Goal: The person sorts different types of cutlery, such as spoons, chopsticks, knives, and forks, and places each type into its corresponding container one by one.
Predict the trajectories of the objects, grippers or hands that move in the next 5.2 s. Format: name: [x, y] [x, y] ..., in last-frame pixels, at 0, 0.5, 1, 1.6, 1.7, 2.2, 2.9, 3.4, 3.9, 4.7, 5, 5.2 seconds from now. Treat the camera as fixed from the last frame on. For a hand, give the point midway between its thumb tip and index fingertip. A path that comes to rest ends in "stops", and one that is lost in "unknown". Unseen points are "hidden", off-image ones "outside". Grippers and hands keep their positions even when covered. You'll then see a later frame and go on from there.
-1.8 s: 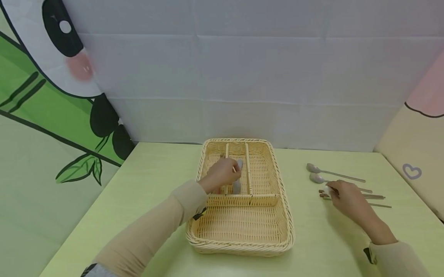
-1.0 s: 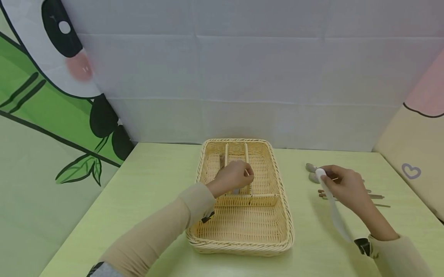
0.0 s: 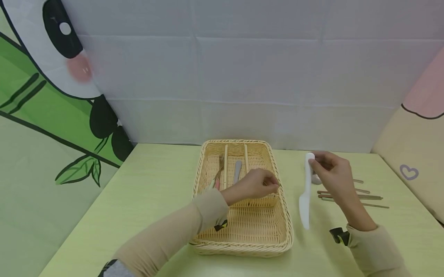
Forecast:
white plastic knife: [307, 191] [297, 185] [292, 184] [285, 183] [281, 181] [262, 170] [240, 166] [239, 173] [239, 175] stops
green-handled metal chopstick: [364, 204] [364, 204] [364, 204] [364, 204] [364, 204] [364, 204] [364, 204] [364, 204] [364, 204] [364, 204] [355, 206] [353, 206]
left hand: [272, 188] [284, 192] [280, 192] [271, 189] [267, 186] [249, 173] [230, 170] [225, 176] [225, 178] [226, 179] stops
right hand: [302, 158] [300, 155] [299, 155] [296, 157] [296, 158] [301, 166] [315, 180] [320, 187] [323, 196] [325, 201] [325, 204] [323, 204]

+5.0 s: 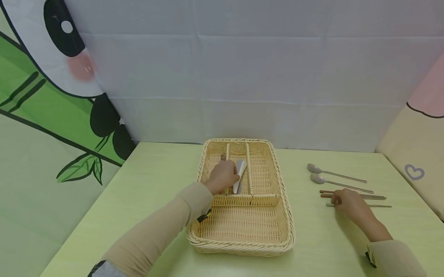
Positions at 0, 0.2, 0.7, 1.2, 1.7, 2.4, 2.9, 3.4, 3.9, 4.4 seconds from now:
green-handled metal chopstick: [359, 205] [359, 205] [357, 206] [358, 203] [360, 201] [346, 193] [340, 199] [325, 195] [314, 190] [302, 187]
left hand: [230, 178] [230, 179] [232, 178] [231, 179] [231, 179] [235, 177] [239, 180] [248, 182] [261, 185] [281, 191]
right hand: [328, 204] [326, 204] [323, 205] [324, 200] [328, 191] [323, 180] [320, 172] [316, 166] [311, 161] [304, 157]

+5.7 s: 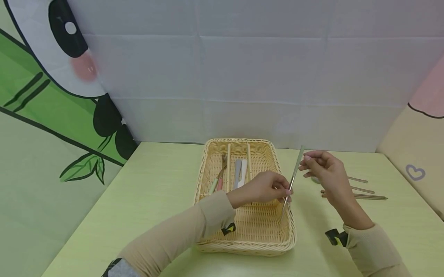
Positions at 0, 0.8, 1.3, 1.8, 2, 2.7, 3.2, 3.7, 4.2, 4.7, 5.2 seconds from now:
green-handled metal chopstick: [292, 182] [266, 168] [262, 162] [260, 165] stops
brown-handled metal chopstick: [325, 196] [325, 196] [325, 196] [325, 196] [325, 196] [325, 196] [325, 196] [359, 195] [359, 196] [364, 196] [366, 197]
left hand: [284, 193] [260, 168] [254, 171] [252, 175] stops
right hand: [298, 157] [305, 168] [311, 175] [313, 182] [315, 185] [316, 193] [316, 196] [317, 198] [315, 197] [317, 191] [319, 186]

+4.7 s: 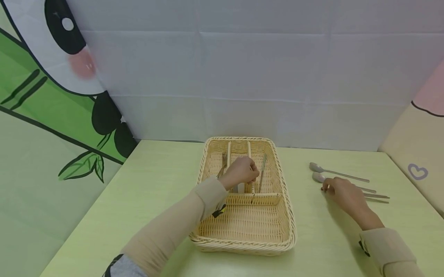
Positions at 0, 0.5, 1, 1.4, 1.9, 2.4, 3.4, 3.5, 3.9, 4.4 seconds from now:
brown-handled metal chopstick: [367, 199] [369, 200] [361, 199] [353, 198] [339, 191] [332, 185] [316, 184] [316, 184] [314, 182] [309, 174]
left hand: [250, 175] [250, 176] [254, 177] [255, 178] [265, 181] [281, 188] [307, 196] [307, 196] [304, 195] [298, 187]
right hand: [318, 190] [320, 186] [321, 174] [327, 164] [334, 156] [332, 152] [323, 147] [322, 147] [320, 148] [317, 150]

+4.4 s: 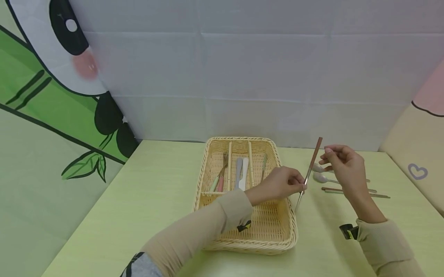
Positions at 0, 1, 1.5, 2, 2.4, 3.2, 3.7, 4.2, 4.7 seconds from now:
brown-handled metal chopstick: [309, 174] [268, 154] [261, 161] [261, 165] [257, 167] [257, 171] [257, 170] [255, 162] [255, 162]
green-handled metal chopstick: [340, 192] [340, 192] [340, 192] [340, 192] [340, 192] [361, 196] [361, 196] [361, 198] [363, 205]
left hand: [298, 187] [261, 165] [256, 171] [253, 173] [255, 174] [255, 176] [254, 175] [254, 175] [257, 180]
right hand: [317, 150] [319, 169] [318, 180] [321, 188] [323, 193] [324, 195] [323, 196] [320, 197] [320, 191]

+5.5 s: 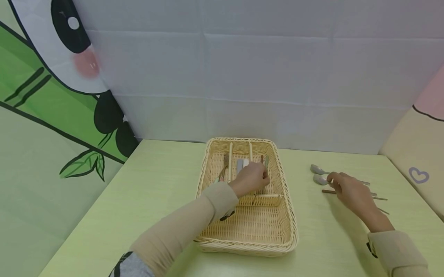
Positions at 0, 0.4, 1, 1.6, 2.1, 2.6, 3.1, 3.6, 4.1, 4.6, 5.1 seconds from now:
green-handled metal chopstick: [359, 198] [350, 192] [342, 193] [335, 186] [331, 181] [325, 178] [325, 179] [322, 178] [301, 160] [274, 163] [264, 167]
left hand: [257, 180] [260, 179] [274, 186] [281, 185] [297, 191] [309, 196] [311, 198] [307, 196] [291, 179] [266, 172] [257, 176]
right hand: [323, 183] [324, 174] [323, 164] [330, 155] [332, 151] [329, 149] [330, 149] [329, 149] [324, 153] [325, 167] [323, 180]

